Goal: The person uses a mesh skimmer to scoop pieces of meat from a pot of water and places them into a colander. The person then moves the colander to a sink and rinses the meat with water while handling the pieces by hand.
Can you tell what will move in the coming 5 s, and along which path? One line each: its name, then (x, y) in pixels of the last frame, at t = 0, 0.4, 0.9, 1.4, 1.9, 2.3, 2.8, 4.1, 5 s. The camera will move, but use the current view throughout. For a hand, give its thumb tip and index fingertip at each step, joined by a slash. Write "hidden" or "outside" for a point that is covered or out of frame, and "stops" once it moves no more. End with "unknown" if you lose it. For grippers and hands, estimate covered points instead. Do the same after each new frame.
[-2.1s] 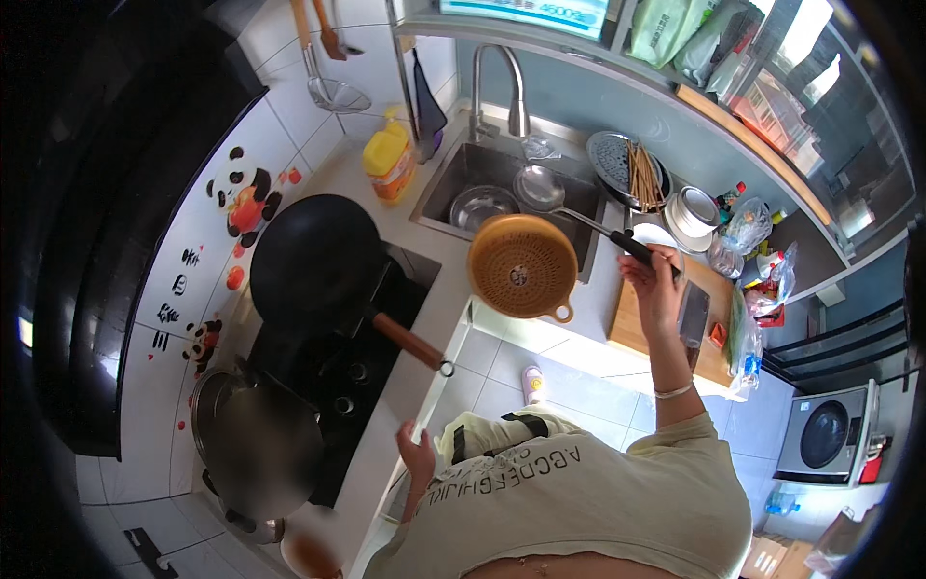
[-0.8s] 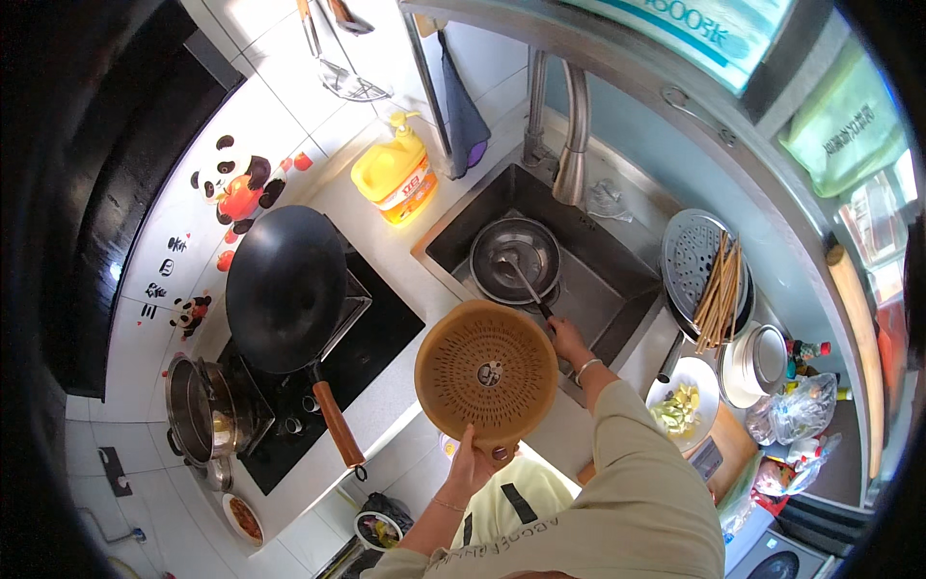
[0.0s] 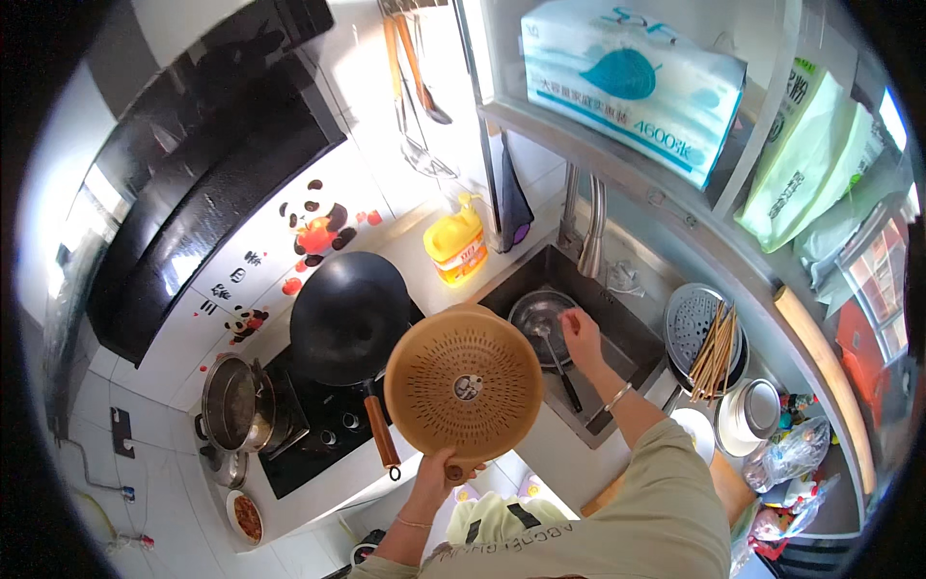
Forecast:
orange plastic colander: (463, 384) (369, 346) (318, 337) (308, 326) (315, 325) (312, 336) (310, 348) (244, 523) (378, 416)
mesh skimmer with wooden handle: (404, 123) (404, 123) (396, 106) (386, 120) (353, 121) (358, 136) (349, 121) (392, 492) (512, 413)
left hand: (449, 448)/(462, 442) (359, 419)/(376, 411) (325, 405)/(343, 398) (322, 398)/(336, 391) (324, 396)/(340, 388) (323, 401)/(340, 394) (323, 410)/(339, 403) (275, 564)/(284, 555) (337, 479)/(361, 470)
right hand: (562, 323)/(561, 322) (436, 188)/(441, 168) (377, 129)/(399, 111) (374, 112)/(387, 109) (344, 90)/(349, 92) (346, 85)/(349, 88) (348, 65)/(343, 72) (351, 498)/(349, 465) (444, 422)/(456, 375)

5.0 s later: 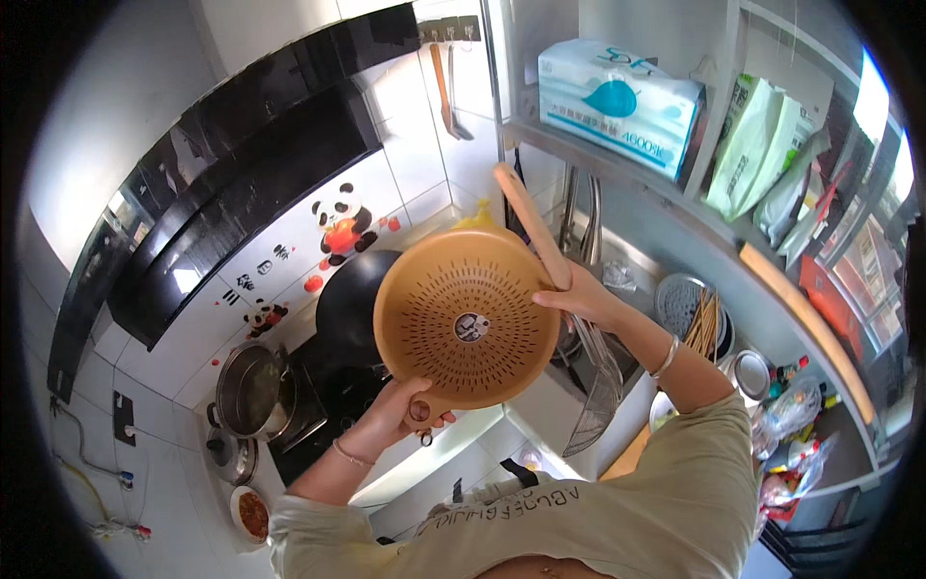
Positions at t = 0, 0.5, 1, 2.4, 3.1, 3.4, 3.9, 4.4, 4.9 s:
orange plastic colander: (467, 318) (519, 236) (502, 217) (496, 209) (493, 217) (493, 221) stops
mesh skimmer with wooden handle: (574, 304) (604, 234) (583, 216) (561, 202) (559, 209) (557, 211) (554, 212) stops
left hand: (426, 381)/(442, 381) (471, 273)/(485, 289) (422, 90)/(407, 77) (406, 52)/(408, 48) stops
right hand: (535, 298)/(534, 274) (586, 229)/(582, 219) (569, 212)/(569, 206) (547, 206)/(546, 197) (546, 214)/(544, 203) (545, 217)/(542, 204) (543, 219)/(541, 202) stops

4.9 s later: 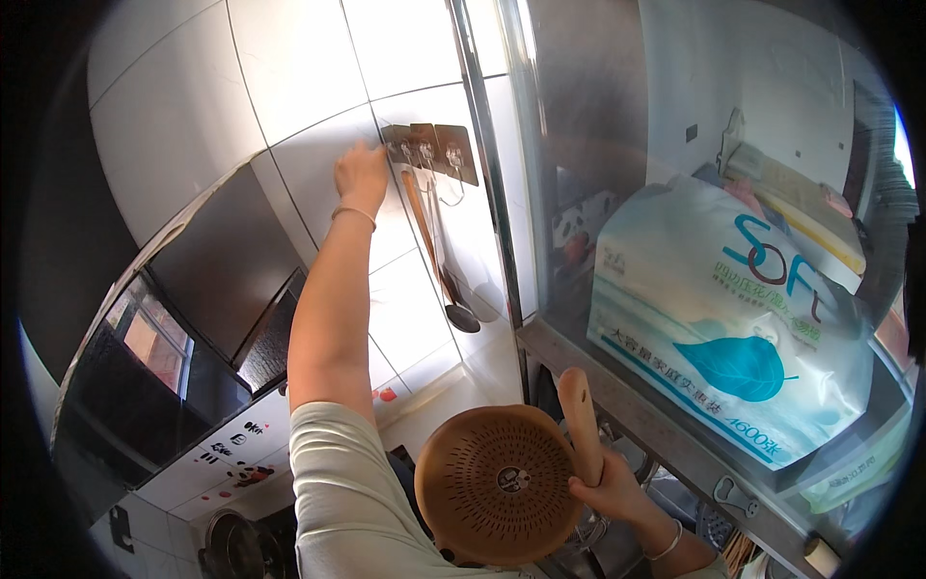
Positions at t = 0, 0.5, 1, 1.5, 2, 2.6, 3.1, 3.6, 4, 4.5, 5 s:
orange plastic colander: (501, 483) (507, 486) (505, 502) outside outside outside hidden hidden outside outside outside
mesh skimmer with wooden handle: (587, 470) (592, 473) (597, 489) outside hidden hidden hidden hidden (219, 540) (267, 531) (286, 528)
left hand: (375, 157)/(375, 161) (379, 159)/(378, 158) (407, 224)/(387, 199) outside unknown
right hand: (570, 484)/(570, 447) (576, 487)/(575, 449) (583, 501)/(585, 465) outside outside unknown

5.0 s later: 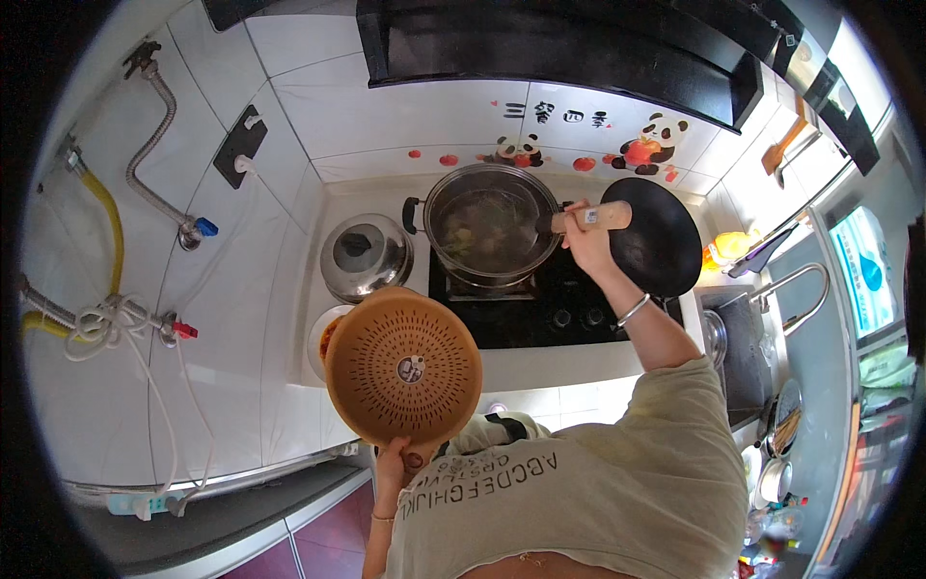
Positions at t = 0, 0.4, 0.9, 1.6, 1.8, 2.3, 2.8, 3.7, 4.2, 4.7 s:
orange plastic colander: (404, 369) (406, 364) (397, 373) (406, 363) (407, 360) (418, 340) (415, 336) (425, 331) (412, 349) (414, 350)
mesh skimmer with wooden handle: (553, 223) (535, 238) (560, 245) (560, 245) (563, 244) (578, 238) (532, 308) (574, 232) (534, 232) (552, 200)
left hand: (403, 436)/(406, 429) (402, 431)/(404, 426) (395, 438)/(394, 435) (400, 430)/(395, 419) (401, 425)/(398, 412) (406, 393)/(410, 383) (403, 379)/(401, 363) (402, 388)/(404, 378) (398, 408)/(399, 401) (398, 410)/(399, 407)
right hand: (564, 216)/(568, 216) (550, 223)/(544, 233) (603, 238)/(589, 243) (609, 248)/(596, 245) (612, 245)/(601, 243) (656, 238)/(635, 232) (584, 312)/(569, 304) (637, 263)/(630, 242) (567, 258)/(540, 250) (563, 189)/(563, 187)

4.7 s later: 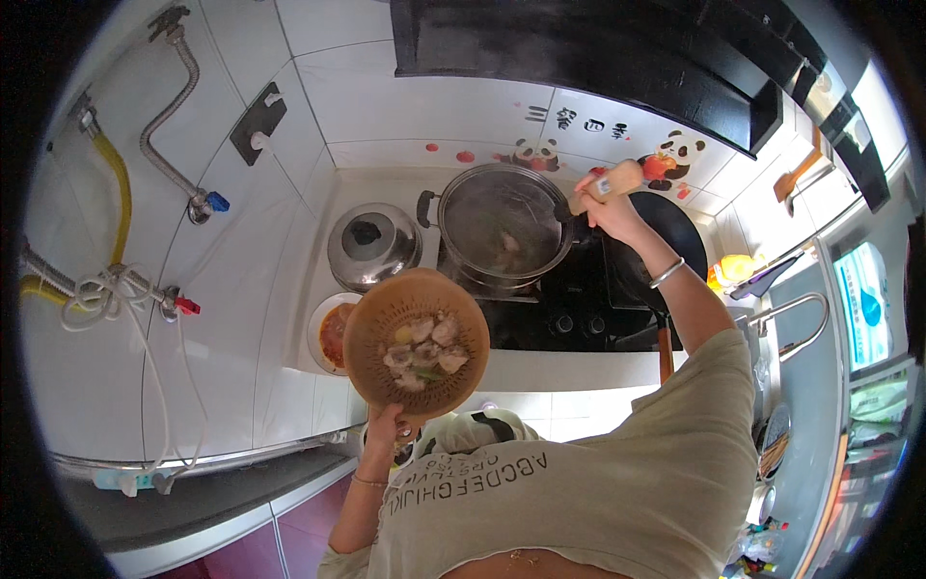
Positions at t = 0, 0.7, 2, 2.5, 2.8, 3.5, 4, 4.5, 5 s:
orange plastic colander: (417, 345) (414, 344) (436, 313) (436, 317) (428, 324) (418, 352) (424, 347) (421, 344) (430, 329)
mesh skimmer with wooden handle: (567, 207) (554, 247) (530, 315) (533, 316) (591, 219) (560, 219) (544, 237) (571, 242) (593, 244)
left hand: (396, 403)/(398, 400) (393, 403)/(395, 394) (409, 367)/(406, 352) (408, 368)/(405, 357) (402, 377)/(398, 367) (397, 406)/(395, 403) (401, 405)/(398, 398) (398, 402)/(397, 393) (404, 380)/(403, 371)
right hand: (579, 196)/(580, 195) (588, 236)/(581, 238) (583, 371)/(580, 356) (592, 388)/(592, 367) (645, 246)/(639, 232) (569, 202)/(571, 205) (569, 215)/(563, 226) (619, 235)/(613, 236) (671, 250)/(658, 244)

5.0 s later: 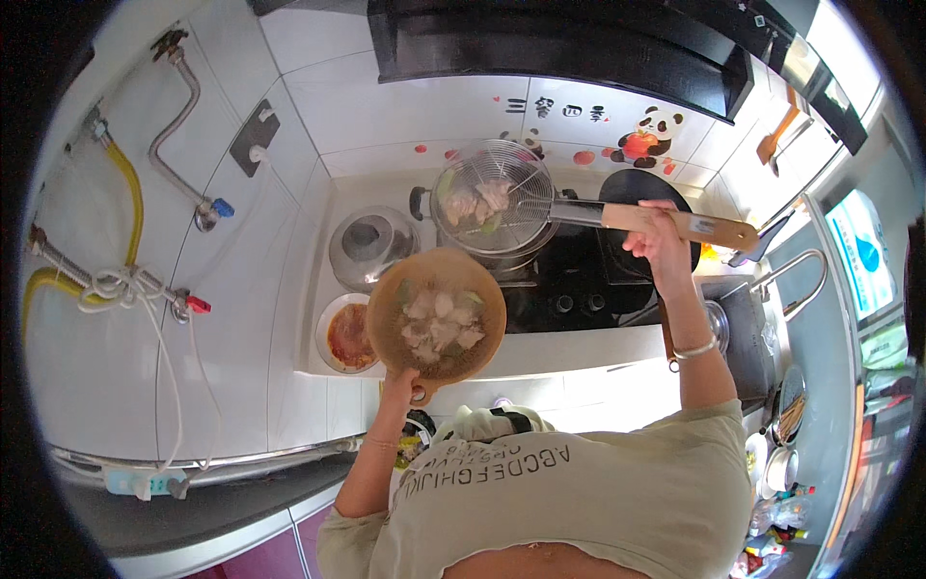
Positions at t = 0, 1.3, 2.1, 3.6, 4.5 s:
orange plastic colander: (435, 317) (427, 329) (427, 330) (436, 332) (470, 393)
mesh skimmer with wooden handle: (582, 213) (545, 190) (550, 200) (599, 265) (537, 227)
left hand: (414, 369)/(413, 361) (407, 385)/(404, 377) (410, 389)/(408, 379) (407, 381)/(407, 371) (458, 457)/(458, 450)
right hand: (656, 209)/(643, 206) (566, 203)/(561, 192) (589, 176)/(580, 182) (685, 276)/(670, 269) (541, 209)/(536, 220)

